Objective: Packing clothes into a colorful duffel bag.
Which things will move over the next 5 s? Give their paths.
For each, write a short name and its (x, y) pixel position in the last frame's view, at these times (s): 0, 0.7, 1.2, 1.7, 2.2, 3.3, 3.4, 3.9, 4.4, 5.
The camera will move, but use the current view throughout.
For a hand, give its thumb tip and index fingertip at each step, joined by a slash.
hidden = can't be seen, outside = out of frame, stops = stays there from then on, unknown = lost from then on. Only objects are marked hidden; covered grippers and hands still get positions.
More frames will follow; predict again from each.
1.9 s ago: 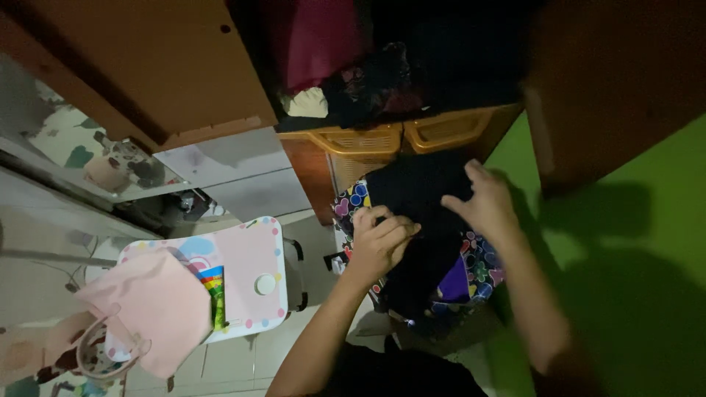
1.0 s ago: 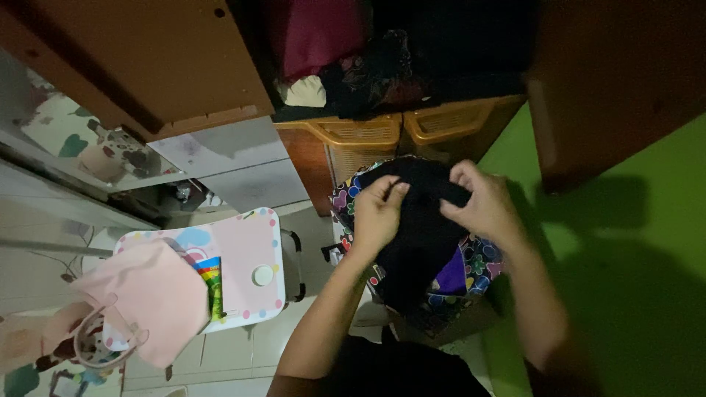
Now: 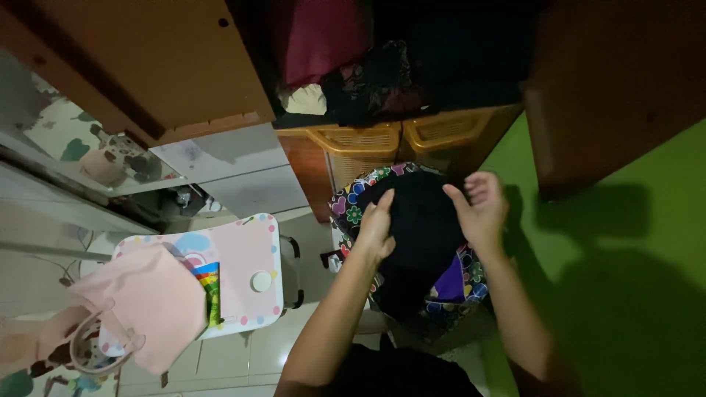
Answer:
black garment: (419, 234) (426, 228) (427, 208) (420, 215) (418, 210) (402, 230) (408, 232) (406, 219) (413, 235) (424, 231)
left hand: (392, 191)/(400, 193) (436, 260)/(416, 172) (376, 202)/(371, 197) (358, 203)/(354, 195) (358, 202)/(352, 185) (386, 178)/(380, 200) (396, 184)/(388, 203) (361, 167)/(361, 175) (436, 213)/(430, 183) (423, 206)/(419, 184)
right hand: (449, 186)/(462, 183) (466, 188)/(464, 173) (525, 171)/(518, 185) (511, 185)/(509, 203) (507, 153)/(510, 164) (415, 203)/(408, 194) (422, 197)/(421, 191) (445, 189)/(445, 185) (453, 186)/(462, 179) (471, 190)/(475, 170)

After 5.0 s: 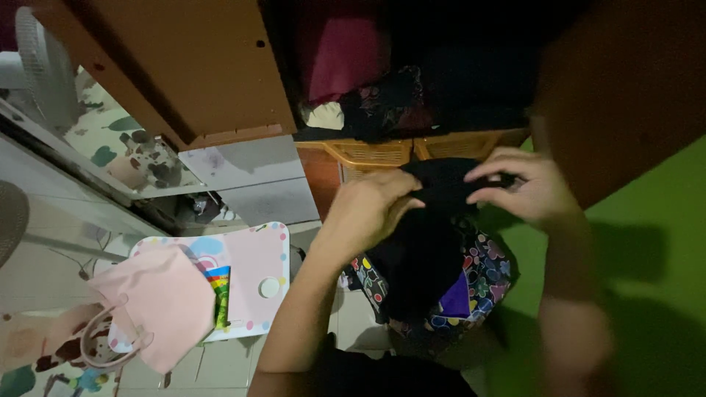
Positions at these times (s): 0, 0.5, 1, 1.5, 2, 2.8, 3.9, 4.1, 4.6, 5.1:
black garment: (426, 234) (412, 217) (401, 241) (406, 248) (451, 230) (465, 245) (396, 246) (388, 252) (388, 270) (388, 275)
left hand: (425, 209)/(423, 188) (386, 185)/(375, 149) (393, 266)/(379, 237) (345, 242)/(334, 238) (401, 235)/(385, 221) (451, 178)/(444, 171) (386, 209)/(391, 205) (372, 228)/(383, 224) (391, 248)/(379, 225) (353, 247)/(361, 244)
right hand: (471, 199)/(475, 180) (446, 146)/(455, 140) (436, 230)/(449, 220) (452, 258)/(458, 248) (498, 231)/(502, 222) (501, 212)/(514, 188) (430, 229)/(443, 221) (419, 241)/(419, 246) (407, 252)/(408, 250) (429, 285)/(431, 285)

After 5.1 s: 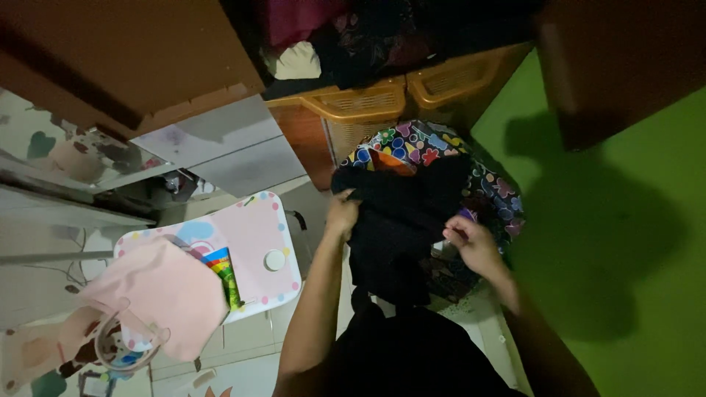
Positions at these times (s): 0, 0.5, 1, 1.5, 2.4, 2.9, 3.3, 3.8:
black garment: (399, 223) (416, 189) (440, 196) (415, 205) (429, 211) (428, 220) (430, 208) (421, 215)
left hand: (357, 199)/(365, 194) (366, 183)/(365, 159) (416, 197)/(406, 143) (391, 134)/(404, 137) (432, 185)/(433, 165) (444, 178)/(440, 175) (424, 153)/(415, 155) (423, 148)/(417, 147)
right hand: (444, 228)/(447, 227) (470, 178)/(481, 168) (474, 167)/(488, 163) (450, 178)/(480, 162) (475, 148)/(467, 144) (447, 185)/(468, 149) (496, 159)/(504, 150) (447, 174)/(459, 159)

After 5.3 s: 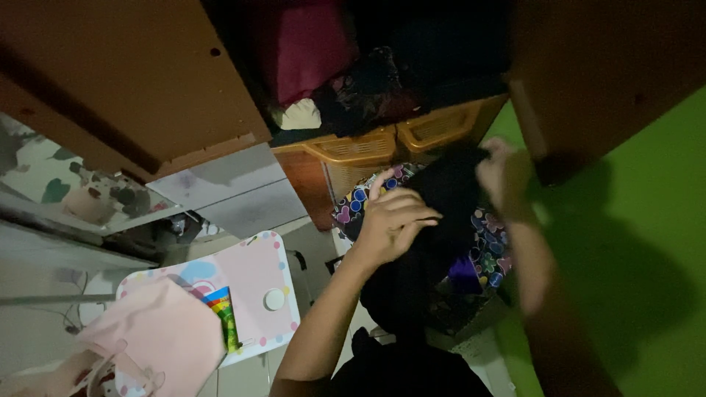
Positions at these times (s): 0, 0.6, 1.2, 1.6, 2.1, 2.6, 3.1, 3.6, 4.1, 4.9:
black garment: (421, 240) (418, 239) (411, 243) (436, 218) (436, 212) (415, 247) (407, 239) (408, 241) (410, 244) (425, 238)
left hand: (430, 217)/(435, 218) (399, 184)/(395, 182) (394, 174)/(404, 176) (432, 237)/(410, 176) (386, 197)/(384, 191) (401, 190)/(396, 189) (361, 183)/(366, 196) (381, 185)/(383, 188) (379, 182)/(399, 182) (407, 227)/(416, 211)
right hand: (483, 153)/(482, 148) (449, 181)/(453, 172) (425, 207)/(424, 198) (479, 132)/(480, 153) (493, 105)/(485, 117) (406, 211)/(400, 185) (442, 209)/(447, 204) (429, 219)/(423, 207) (433, 226)/(427, 220) (439, 211)/(443, 204)

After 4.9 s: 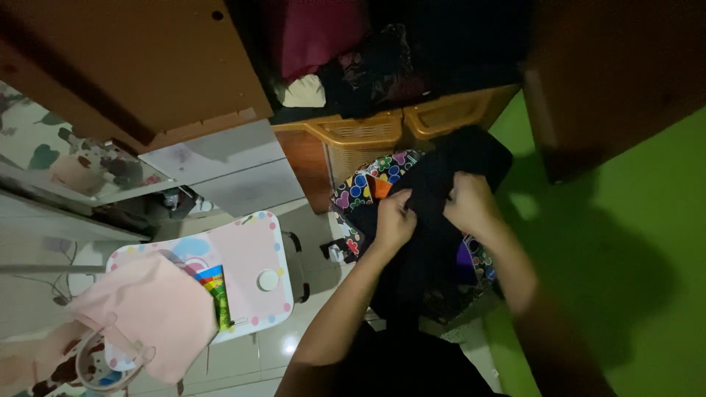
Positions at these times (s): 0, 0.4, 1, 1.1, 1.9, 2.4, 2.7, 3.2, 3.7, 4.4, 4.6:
black garment: (428, 221) (435, 210) (413, 228) (409, 236) (403, 238) (399, 241) (407, 240) (411, 233) (414, 237) (406, 235) (406, 234)
left hand: (410, 209)/(420, 193) (407, 193)/(399, 192) (408, 168)/(384, 137) (419, 187)/(401, 162) (384, 192)/(382, 191) (382, 194)/(380, 195) (411, 225)/(385, 178) (372, 209)/(368, 196) (412, 197)/(403, 192) (398, 192)/(370, 175) (393, 194)/(387, 184)
right hand: (443, 194)/(448, 187) (482, 161)/(487, 163) (448, 181)/(446, 181) (434, 193)/(433, 190) (420, 214)/(413, 201) (406, 219)/(403, 195) (436, 189)/(433, 179) (474, 171)/(479, 179) (427, 182)/(431, 179) (438, 182)/(440, 182) (428, 187)/(436, 184)

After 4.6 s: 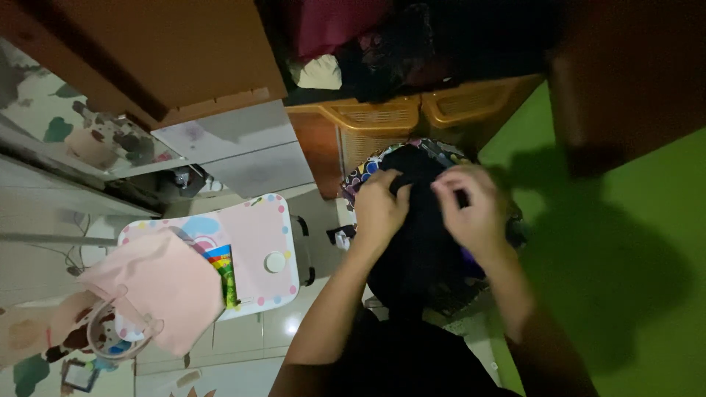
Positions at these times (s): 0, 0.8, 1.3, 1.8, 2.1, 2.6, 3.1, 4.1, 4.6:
black garment: (417, 226) (411, 227) (421, 231) (423, 227) (436, 194) (425, 226) (419, 221) (424, 223) (414, 237)
left hand: (405, 185)/(399, 175) (386, 178)/(375, 154) (434, 184)/(416, 163) (431, 183)/(431, 178) (442, 214)/(434, 207) (425, 213)/(413, 158) (395, 178)/(389, 170) (405, 209)/(398, 192) (427, 210)/(428, 205)
right hand: (442, 180)/(450, 177) (437, 184)/(440, 180) (458, 175)/(458, 172) (434, 183)/(437, 164) (480, 147)/(490, 141) (470, 164)/(469, 141) (470, 168)/(459, 168) (493, 148)/(477, 156) (447, 166)/(431, 165)

